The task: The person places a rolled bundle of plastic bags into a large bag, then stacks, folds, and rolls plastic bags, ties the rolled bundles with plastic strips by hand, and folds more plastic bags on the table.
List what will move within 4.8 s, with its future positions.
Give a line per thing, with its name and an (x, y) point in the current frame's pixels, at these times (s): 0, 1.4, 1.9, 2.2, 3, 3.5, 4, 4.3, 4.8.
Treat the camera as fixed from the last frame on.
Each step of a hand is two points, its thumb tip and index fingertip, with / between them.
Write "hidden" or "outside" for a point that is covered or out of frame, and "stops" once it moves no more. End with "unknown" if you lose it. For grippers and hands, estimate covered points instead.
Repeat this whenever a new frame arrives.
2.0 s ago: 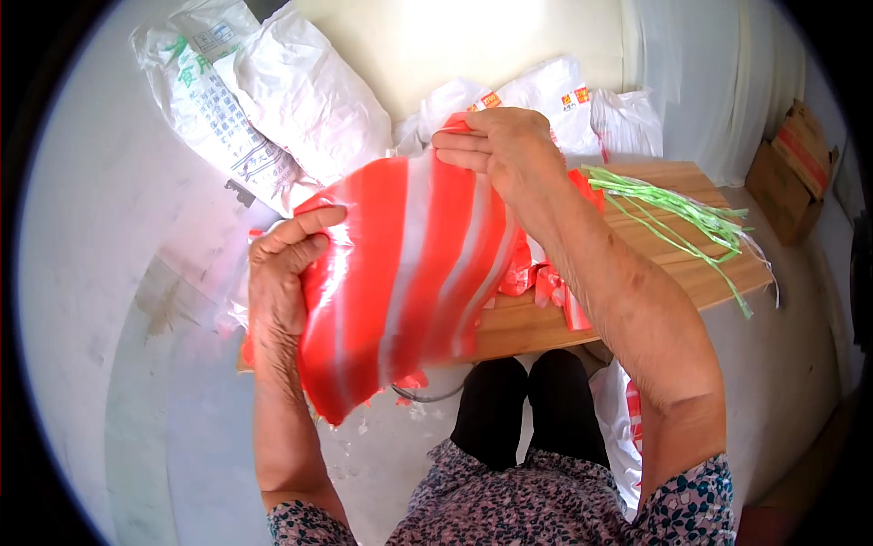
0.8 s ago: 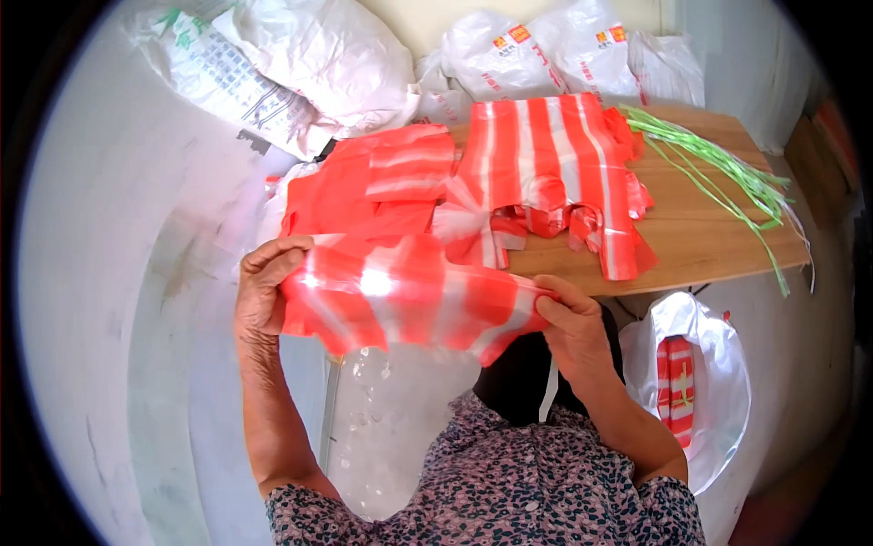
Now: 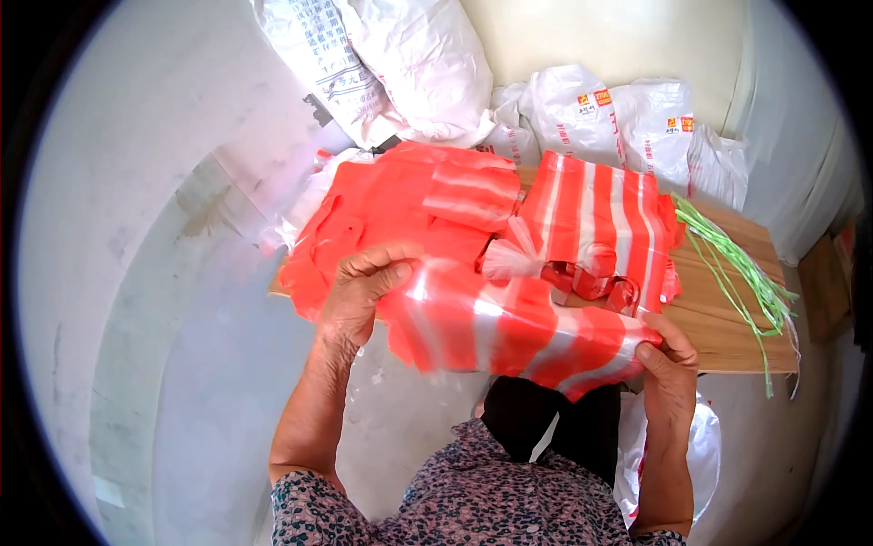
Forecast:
red and white striped plastic bag: (511, 328) (556, 320) (557, 386) (553, 376) (550, 375) (551, 391) (484, 154) (475, 249) (490, 260)
left hand: (408, 275)/(414, 251) (433, 297)/(438, 281) (442, 382)/(444, 341) (431, 377)/(428, 336) (431, 373)/(431, 348) (441, 333)/(445, 324) (370, 174)/(372, 169) (394, 284)/(397, 283) (434, 311)/(434, 299)
right hand: (637, 351)/(650, 314) (666, 327)/(662, 309) (648, 422)/(659, 386) (654, 417)/(657, 391) (670, 410)/(675, 391) (677, 374)/(672, 364) (629, 198)/(624, 187) (550, 302)/(549, 294) (559, 320)/(559, 315)

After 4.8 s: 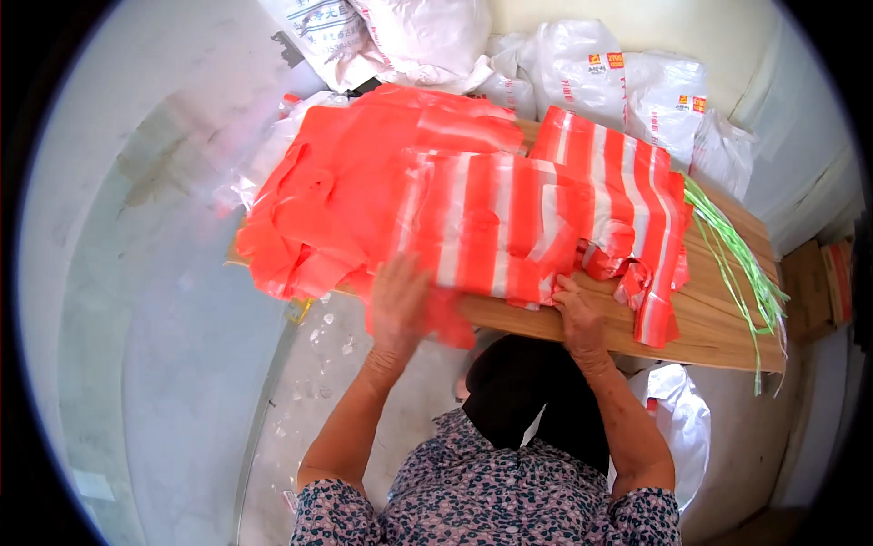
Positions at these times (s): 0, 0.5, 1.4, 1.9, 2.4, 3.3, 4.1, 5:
red and white striped plastic bag: (484, 227) (491, 225) (492, 229) (490, 229) (490, 228) (482, 209) (485, 223) (483, 224)
left hand: (416, 286)/(417, 271) (487, 297)/(472, 258) (492, 294)/(470, 255) (493, 295)/(468, 255) (494, 295)/(470, 256) (481, 216)/(508, 240) (465, 257)/(461, 240) (451, 274)/(449, 263)
right hand: (559, 299)/(559, 293) (557, 297)/(561, 285) (575, 188)/(571, 180) (562, 192)/(558, 184) (559, 198)/(557, 182) (519, 229)/(516, 202) (522, 279)/(515, 268) (486, 278)/(487, 260)

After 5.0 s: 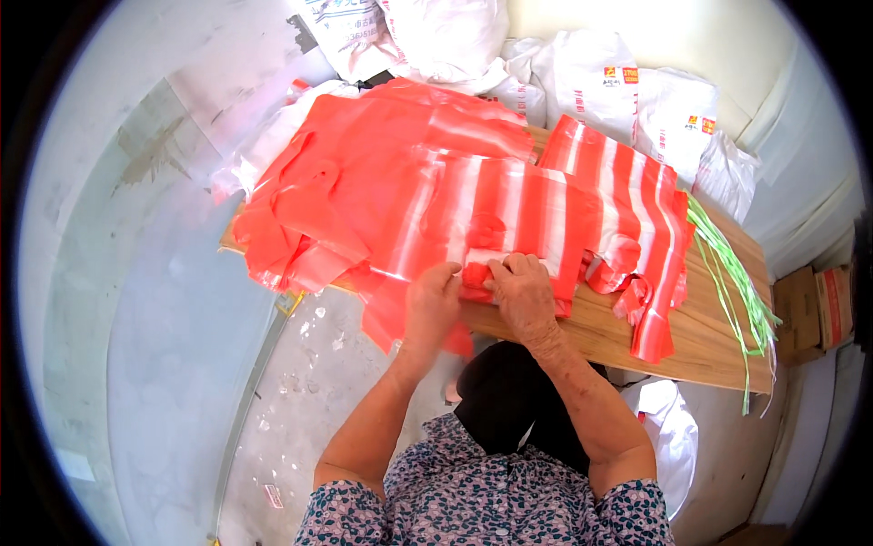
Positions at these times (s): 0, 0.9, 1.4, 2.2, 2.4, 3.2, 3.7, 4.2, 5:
red and white striped plastic bag: (491, 229) (496, 212) (514, 217) (517, 217) (523, 217) (516, 213) (510, 219) (518, 238) (478, 234)
left hand: (455, 277)/(454, 266) (422, 247)/(408, 226) (443, 260)/(418, 224) (444, 261)/(418, 228) unknown
right hand: (490, 284)/(493, 265) (470, 248)/(472, 227) (439, 189)/(439, 167) (442, 193)/(448, 180) (442, 195)/(450, 183) (447, 187)/(441, 174) (438, 208)/(427, 190) (446, 197)/(416, 178) (487, 237)/(474, 235)

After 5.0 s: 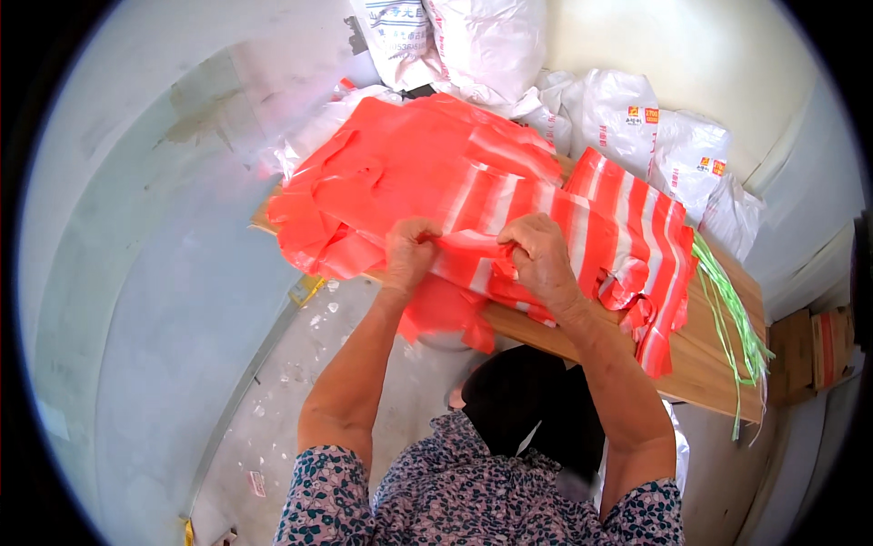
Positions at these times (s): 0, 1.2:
red and white striped plastic bag: (507, 243) (523, 234)
left hand: (431, 241)/(437, 232) (479, 254)/(485, 242)
right hand: (519, 245)/(508, 241) (518, 278)/(514, 260)

